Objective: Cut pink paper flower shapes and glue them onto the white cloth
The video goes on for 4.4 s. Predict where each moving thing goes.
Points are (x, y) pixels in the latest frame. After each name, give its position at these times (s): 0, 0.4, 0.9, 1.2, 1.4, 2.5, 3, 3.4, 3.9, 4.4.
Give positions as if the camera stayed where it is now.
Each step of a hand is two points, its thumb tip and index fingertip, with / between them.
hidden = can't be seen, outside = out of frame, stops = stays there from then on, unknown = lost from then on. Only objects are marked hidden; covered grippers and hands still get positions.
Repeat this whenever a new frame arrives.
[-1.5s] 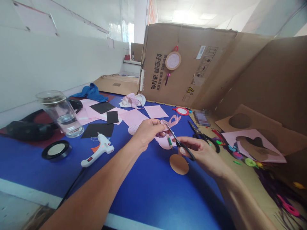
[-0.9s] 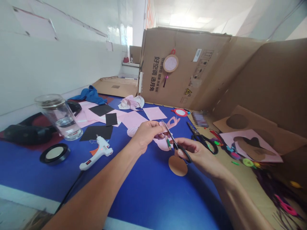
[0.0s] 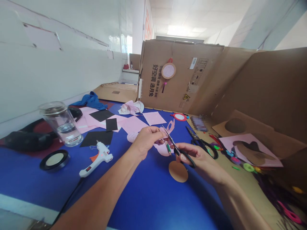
pink paper flower cutouts: (166, 133) (166, 134) (165, 135) (165, 135) (164, 136) (164, 139) stops
left hand: (168, 135)/(167, 138) (168, 137)/(168, 139) (169, 137)/(167, 139) (169, 136)/(164, 139) (167, 134)/(163, 138) (166, 135)/(162, 139) (166, 135)/(164, 138) (166, 135)/(163, 138) (166, 135)/(162, 139) (165, 135)/(160, 138)
right hand: (177, 157)/(171, 150) (177, 157)/(170, 149) (176, 159)/(170, 150) (176, 159)/(170, 149) (176, 158)/(170, 148) (175, 157)/(168, 148) (172, 157)/(167, 148) stops

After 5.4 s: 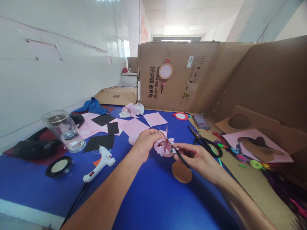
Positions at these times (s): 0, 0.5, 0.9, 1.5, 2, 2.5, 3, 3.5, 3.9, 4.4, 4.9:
left hand: (165, 137)/(161, 140) (165, 135)/(162, 138) (165, 135)/(163, 138) (167, 135)/(163, 138) (168, 136)/(164, 140) (167, 135)/(164, 139) (167, 136)/(164, 140) (167, 136)/(164, 139) (166, 134)/(162, 136) (162, 132)/(158, 134) (157, 129)/(152, 131)
right hand: (171, 156)/(167, 151) (171, 157)/(167, 152) (173, 158)/(169, 153) (176, 159)/(170, 151) (175, 157)/(168, 150) (175, 156)/(168, 150) (174, 155)/(167, 151) (173, 155)/(167, 151) (174, 156)/(169, 150) (174, 159)/(170, 155) (175, 162)/(169, 158)

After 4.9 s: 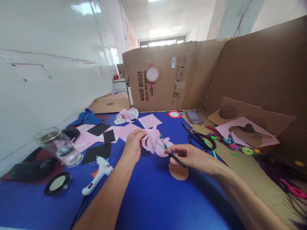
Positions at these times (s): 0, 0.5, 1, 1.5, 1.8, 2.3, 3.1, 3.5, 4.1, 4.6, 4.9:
black-handled scissors: (169, 152) (184, 143) (184, 140) (186, 131) (181, 135) (181, 134) (185, 130) (182, 131) (179, 134) (178, 135) (177, 136)
pink paper flower cutouts: (153, 140) (153, 139) (156, 139) (162, 148) (165, 152) (168, 152) (167, 147) (167, 148) (166, 152) stops
left hand: (148, 132)/(145, 135) (147, 132)/(143, 134) (150, 132)/(146, 134) (158, 138)/(154, 139) (162, 142)/(157, 142) (164, 144)/(160, 143) (163, 144)/(161, 136) (165, 146)/(163, 138) (167, 145)/(163, 145) (169, 146)/(164, 146) (169, 147)/(165, 146)
right hand: (168, 163)/(164, 158) (181, 146)/(180, 142) (180, 144)/(180, 139) (181, 137)/(181, 129) (176, 145)/(176, 133) (175, 145)/(177, 134) (178, 139)/(181, 130) (175, 143)/(179, 133) (173, 147)/(176, 135) (173, 148)/(175, 137) (172, 149)/(174, 137)

